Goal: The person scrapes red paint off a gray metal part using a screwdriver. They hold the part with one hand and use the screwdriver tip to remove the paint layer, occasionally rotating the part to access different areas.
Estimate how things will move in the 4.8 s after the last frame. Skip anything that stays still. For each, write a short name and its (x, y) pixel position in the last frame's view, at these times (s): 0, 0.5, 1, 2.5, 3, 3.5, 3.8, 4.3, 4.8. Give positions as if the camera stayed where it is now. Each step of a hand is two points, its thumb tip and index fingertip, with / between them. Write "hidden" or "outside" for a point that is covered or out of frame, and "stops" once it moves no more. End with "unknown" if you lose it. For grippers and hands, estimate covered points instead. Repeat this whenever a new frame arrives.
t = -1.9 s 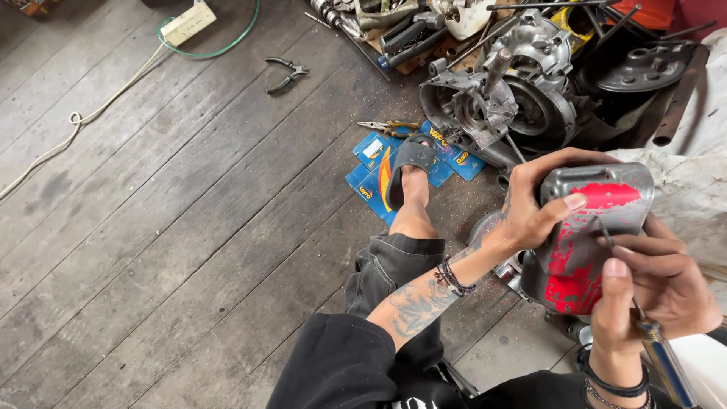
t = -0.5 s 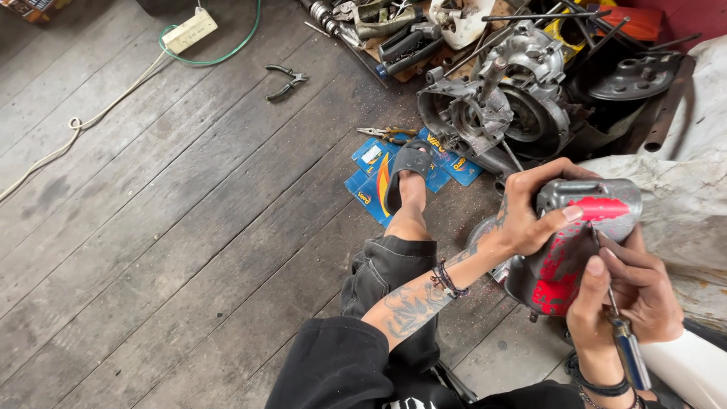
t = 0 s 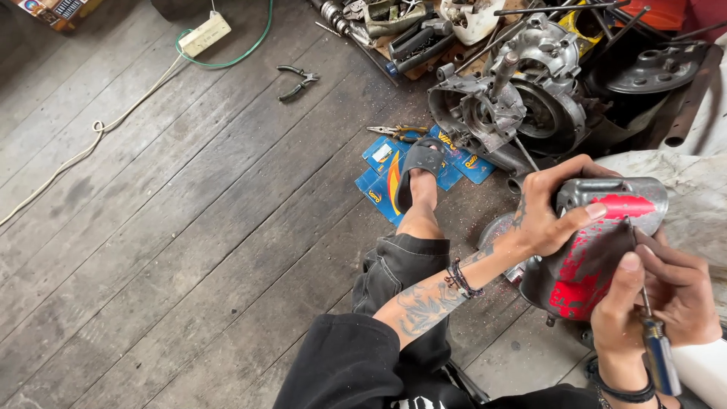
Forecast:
gray metal part with red paint: (591, 247) (588, 247) (591, 244) (595, 241) (589, 230) (592, 233) (589, 232) (602, 233) (595, 232)
blue-handled screwdriver: (651, 316) (653, 316) (657, 316) (645, 312) (631, 304) (655, 296) (646, 302) (672, 283) (647, 306)
left hand: (602, 203)/(613, 184) (606, 201)/(611, 184) (604, 203)/(610, 181) (608, 203)/(610, 179) (597, 192)/(598, 169) (595, 191)/(593, 169) (588, 190)/(588, 174) (607, 217)/(596, 186) (584, 204)/(617, 173)
right hand: (635, 256)/(642, 256) (635, 254)/(641, 259) (639, 256)/(646, 257) (631, 257)/(637, 261) (612, 247)/(620, 255) (633, 235)/(639, 243) (618, 242)/(623, 252) (658, 235)/(662, 238) (645, 243)/(673, 246)

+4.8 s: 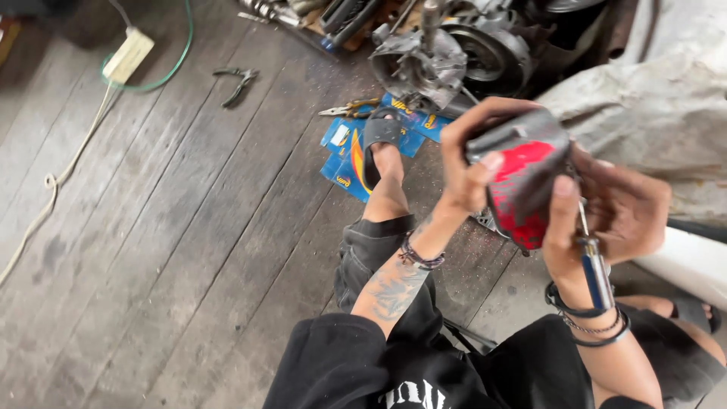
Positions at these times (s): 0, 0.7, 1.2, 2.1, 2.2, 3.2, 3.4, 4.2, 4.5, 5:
blue-handled screwdriver: (586, 239) (568, 230) (590, 230) (558, 220) (567, 221) (568, 232) (573, 234) (586, 227) stops
left hand: (501, 152)/(534, 108) (500, 128)/(527, 94) (501, 128)/(526, 97) (493, 122)/(498, 123) (495, 124)/(498, 127) (490, 126)/(500, 119) (495, 130)/(511, 114) (517, 131)/(526, 109) (511, 133)/(516, 115) (482, 121)/(508, 101)
right hand: (572, 176)/(602, 171) (538, 168)/(563, 187) (551, 169)/(575, 192) (527, 163)/(537, 190) (530, 162)/(541, 190) (527, 175)/(540, 209) (539, 175)/(548, 198) (565, 181)/(586, 188) (559, 182)/(578, 189) (562, 178)/(578, 184)

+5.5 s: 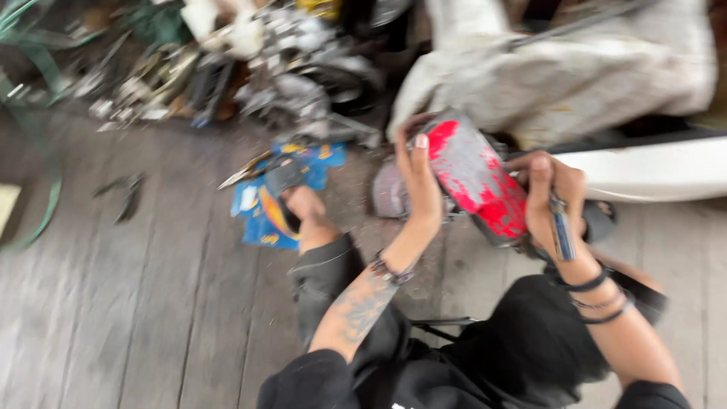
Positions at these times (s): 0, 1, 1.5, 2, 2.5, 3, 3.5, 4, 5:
gray metal part with red paint: (471, 177) (533, 166) (558, 152) (554, 167) (523, 177) (493, 159) (495, 158) (516, 162) (522, 167)
blue-handled screwdriver: (554, 204) (564, 232) (582, 222) (591, 240) (569, 250) (646, 263) (537, 249) (561, 250) (564, 241)
left hand: (429, 140)/(423, 121) (544, 162)/(510, 97) (557, 201)/(549, 148) (546, 228)/(535, 168) (500, 180)/(498, 98) (452, 154)/(463, 126) (466, 166)/(462, 119) (481, 167)/(485, 127) (493, 161)/(493, 136)
right hand: (546, 161)/(509, 171) (548, 182)/(540, 212) (575, 170)/(560, 200) (574, 189)/(572, 221) (544, 206)/(551, 236) (640, 222)/(585, 202) (502, 203)/(496, 199) (516, 205)/(541, 226) (529, 194)/(552, 229)

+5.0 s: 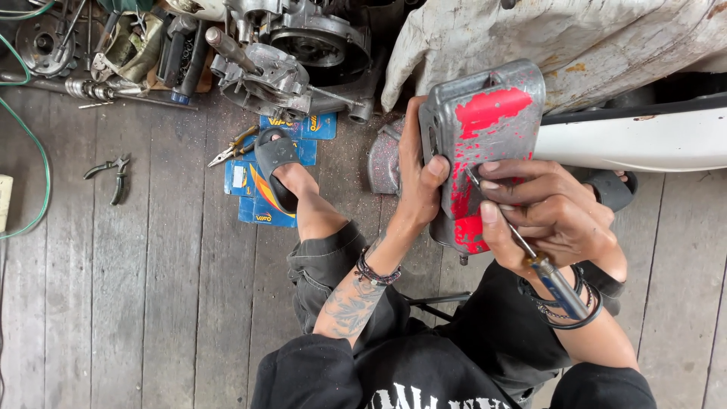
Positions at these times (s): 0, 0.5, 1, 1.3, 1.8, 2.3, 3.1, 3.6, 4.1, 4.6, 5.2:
left hand: (438, 160)/(445, 113) (438, 159)/(447, 111) (438, 157)/(447, 110) (437, 156)/(447, 108) (437, 159)/(448, 111) (443, 147)/(448, 105) (454, 155)/(448, 112) (454, 150)/(451, 112) (452, 148)/(452, 113) (455, 145)/(453, 112) (459, 147)/(452, 108)
right hand: (486, 196)/(518, 235) (489, 193)/(519, 230) (486, 191)/(516, 227) (485, 195)/(516, 231) (480, 194)/(509, 229) (487, 186)/(515, 218) (494, 185)/(520, 212) (494, 187)/(524, 217) (489, 189)/(504, 212) (492, 192)/(516, 220) (481, 190)/(505, 211)

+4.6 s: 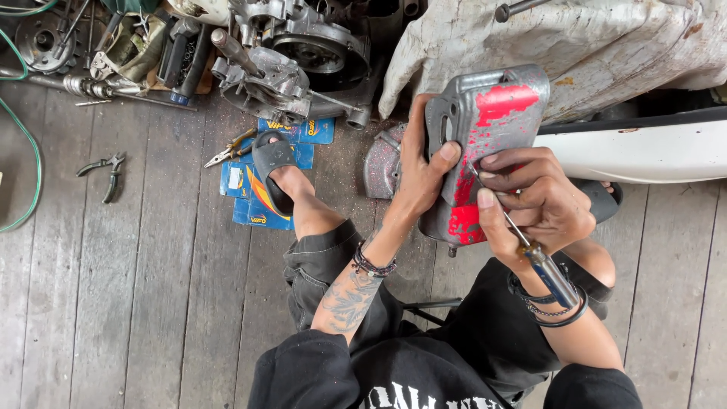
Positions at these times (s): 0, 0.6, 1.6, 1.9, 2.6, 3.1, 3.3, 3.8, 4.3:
left hand: (451, 141)/(449, 113) (455, 144)/(447, 109) (458, 153)/(442, 94) (458, 153)/(437, 91) (450, 147)/(430, 93) stops
right hand: (485, 185)/(507, 213) (475, 184)/(497, 205) (472, 196)/(492, 206) (478, 201)/(494, 209) (476, 201)/(497, 206) (470, 191)/(494, 206) (470, 187)/(495, 204) (471, 192)/(493, 205) (475, 191)/(496, 203)

